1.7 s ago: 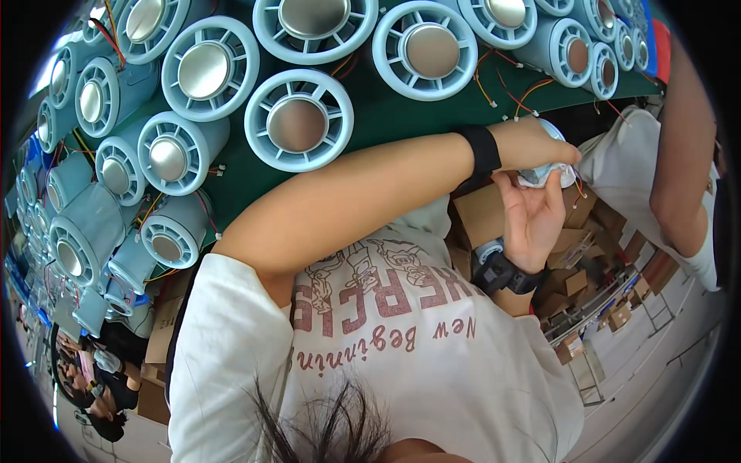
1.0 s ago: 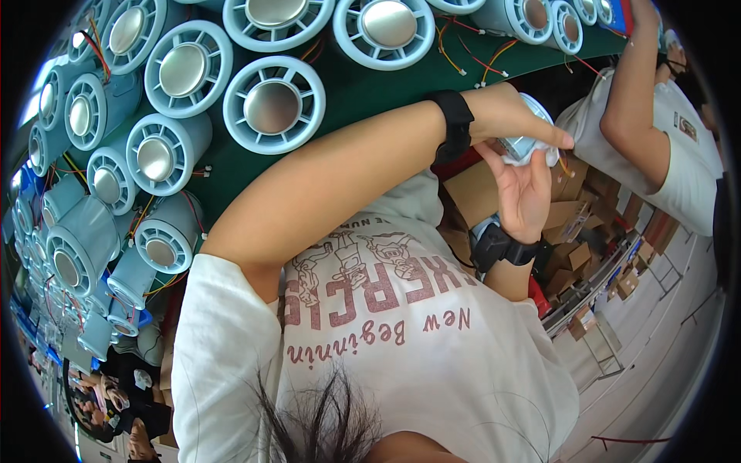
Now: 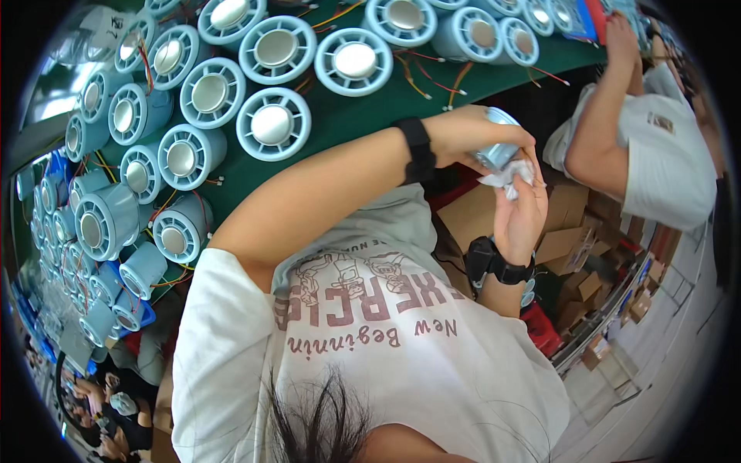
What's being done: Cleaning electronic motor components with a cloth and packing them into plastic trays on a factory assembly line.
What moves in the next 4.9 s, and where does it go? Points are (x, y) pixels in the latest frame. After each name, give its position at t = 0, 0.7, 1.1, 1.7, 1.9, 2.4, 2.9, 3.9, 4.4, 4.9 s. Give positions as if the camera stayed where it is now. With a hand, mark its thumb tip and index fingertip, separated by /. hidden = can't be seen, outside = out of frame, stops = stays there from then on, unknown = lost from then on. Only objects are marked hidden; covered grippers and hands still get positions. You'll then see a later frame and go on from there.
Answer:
white cleaning cloth: (509, 177) (477, 242) (451, 260) (490, 220) (422, 146) (450, 198) (364, 328) hidden hidden hidden
light blue motor housing: (496, 139) (390, 276) (320, 343) (391, 246) (359, 157) (334, 145) (334, 145) (334, 145) (364, 148) (98, 376)
clear plastic cover: (492, 148) (387, 246) (327, 290) (303, 251) (267, 249) (284, 261) (358, 322) (151, 374) (95, 352) (76, 319)
left hand: (535, 148)/(521, 157) (404, 271)/(377, 206) (359, 318)/(169, 270) (334, 291)/(292, 213) (310, 274)/(242, 215) (317, 274)/(238, 245) (362, 322)/(329, 311) (176, 356)/(119, 371) (97, 345)/(86, 357) (78, 311)/(63, 322)
right hand: (531, 170)/(524, 147) (423, 278)/(431, 172) (392, 302)/(371, 199) (409, 257)/(453, 129) (370, 163)/(395, 84) (400, 201)/(454, 165) (364, 348)/(405, 275) (357, 150)/(383, 77) (383, 139)/(382, 83) (119, 359)/(53, 323)

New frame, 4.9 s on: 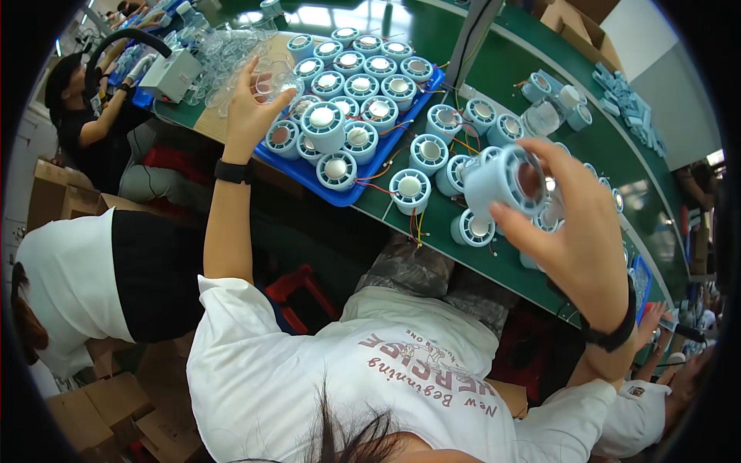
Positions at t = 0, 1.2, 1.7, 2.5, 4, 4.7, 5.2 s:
white cleaning cloth: hidden (653, 170) hidden hidden (656, 267) (630, 266) (599, 264)
light blue motor housing: (509, 185) (368, 90) stops
clear plastic cover: (272, 81) (293, 23) hidden hidden hidden hidden hidden
light blue motor housing: (536, 87) (536, 87) (585, 135) (603, 132) (618, 204) stops
light blue motor housing: (579, 117) (579, 117) (579, 117) (579, 117) (651, 244) (639, 251) (639, 251)
left hand: (291, 88)/(261, 59) (301, 33)/(287, 16) (306, 39)/(297, 28) (407, 217)/(423, 147) (528, 251)/(525, 298) (478, 243)/(486, 198) (501, 200)/(497, 140)
right hand: (513, 212)/(531, 149) (654, 167)/(655, 161) (583, 153)/(583, 114) (612, 167)/(616, 128) (639, 259)/(660, 237) (652, 249)/(663, 238) (605, 262)/(615, 233)

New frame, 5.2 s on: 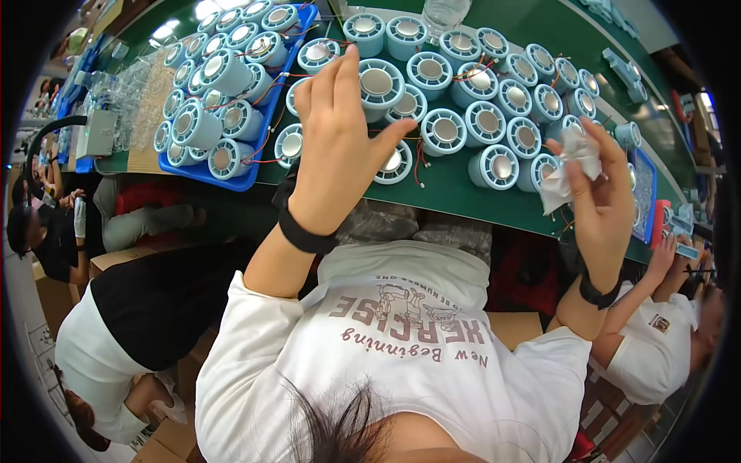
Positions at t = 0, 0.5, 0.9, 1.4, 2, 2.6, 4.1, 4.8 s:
white cleaning cloth: (571, 168) (489, 192) (509, 215) (530, 240) (559, 262) (555, 317) (559, 291) hidden
light blue motor housing: (375, 87) (424, 208) (489, 238) (487, 227) (530, 244) (552, 296) (561, 271) (558, 303)
clear plastic cover: hidden (433, 232) (487, 256) (485, 246) (524, 254) (544, 298) hidden hidden
left hand: (403, 120)/(358, 54) (434, 240)/(403, 118) (454, 301)/(467, 166) (448, 264)/(491, 208) (538, 282)/(537, 210) (568, 289)/(562, 297) (579, 279)/(563, 291) (545, 310)/(560, 282)
right hand: (578, 164)/(582, 121) (465, 225)/(479, 162) (459, 256)/(496, 177) (468, 244)/(505, 178) (533, 266)/(570, 236) (559, 317)/(560, 310) (567, 287)/(556, 272) (555, 295)/(562, 284)

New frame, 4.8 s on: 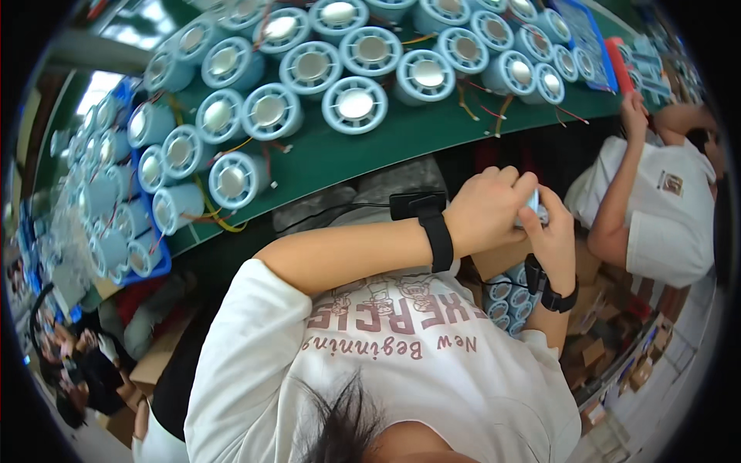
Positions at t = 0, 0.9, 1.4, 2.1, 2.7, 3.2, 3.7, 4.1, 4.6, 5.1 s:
white cleaning cloth: hidden hidden (47, 200) (61, 205) hidden hidden hidden hidden outside (500, 175)
light blue motor housing: (530, 208) (392, 30) (59, 242) (63, 226) (72, 208) stops
light blue motor housing: hidden hidden hidden hidden (86, 83) (86, 83) (122, 17) (120, 23) (100, 78) (387, 223)
left hand: (519, 221)/(521, 183) (186, 245)/(191, 237) (187, 203)/(195, 194) (268, 215)/(268, 212) (270, 222)/(272, 218) (268, 213)/(268, 208) (286, 232)/(288, 228) (289, 222)/(290, 213) (263, 277)/(290, 195) (373, 264)/(360, 173)
right hand: (520, 203)/(527, 182) (414, 3)/outside (62, 236)/(46, 174) (78, 224)/(60, 201) unknown

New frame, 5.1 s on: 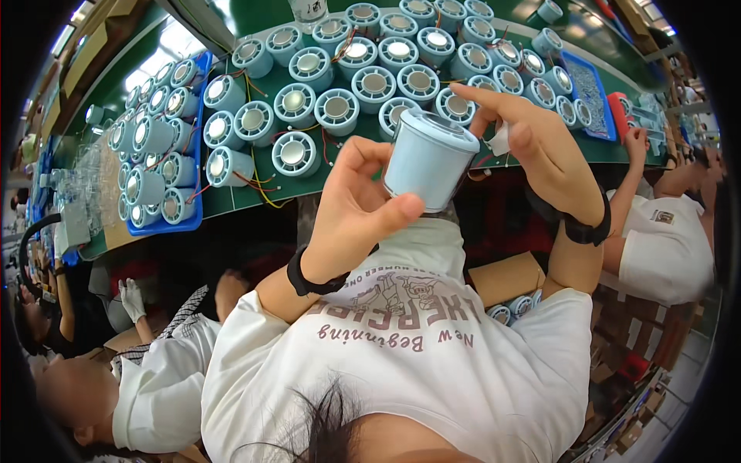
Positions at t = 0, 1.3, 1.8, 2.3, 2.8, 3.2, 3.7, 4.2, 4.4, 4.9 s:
white cleaning cloth: (500, 139) hidden hidden hidden (539, 182) (525, 213) (540, 192) (568, 48) (553, 54) (492, 85)
light blue motor housing: (430, 159) (511, 32) (511, 32) (511, 32) (511, 32) (511, 32) (511, 32) (511, 32) (511, 32) hidden
light blue motor housing: (549, 12) hidden (582, 40) outside (483, 200) (469, 209) (491, 188) (548, 46) (546, 43) hidden
left hand: (411, 198)/(407, 148) (421, 193)/(431, 184) (407, 210)/(414, 198) (411, 194)/(421, 194) (460, 263)/(444, 142) (453, 272)/(440, 172) (462, 222)/(475, 209) (433, 220)/(462, 219) (415, 212)/(443, 205) (317, 167)/(266, 137)
right hand: (513, 142)/(460, 74) (536, 2)/outside (574, 34)/(585, 26) outside (499, 188)/(485, 151) (526, 185)/(495, 172) (507, 224)/(510, 141) (553, 50)/(566, 34) (539, 56)/(547, 48) (443, 111)/(426, 90)

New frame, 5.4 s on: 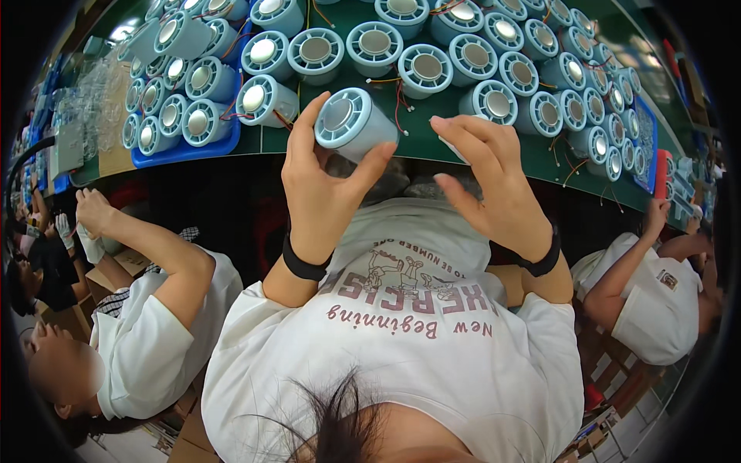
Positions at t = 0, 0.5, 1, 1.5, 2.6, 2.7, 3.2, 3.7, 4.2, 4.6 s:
white cleaning cloth: (454, 147) (511, 172) (520, 167) (504, 184) (527, 182) (528, 183) (530, 181) (514, 181) (597, 227) (577, 265)
light blue motor housing: (354, 125) (448, 188) (460, 187) (447, 181) (469, 182) (470, 183) (473, 186) (462, 185) (532, 192) (576, 228)
left hand: (394, 155)/(328, 95) (438, 244)/(420, 112) (432, 224)/(422, 110) (426, 238)/(375, 77) (447, 246)/(438, 123) (448, 246)/(440, 122) (450, 250)/(448, 128) (447, 253)/(443, 128) (551, 234)/(543, 143) (594, 237)/(586, 227)
right hand: (458, 175)/(443, 135) (443, 232)/(470, 139) (460, 226)/(487, 136) (456, 233)/(483, 135) (469, 230)/(503, 142) (470, 231)/(505, 142) (471, 233)/(508, 146) (465, 235)/(495, 144) (563, 252)/(613, 199) (586, 266)/(592, 261)

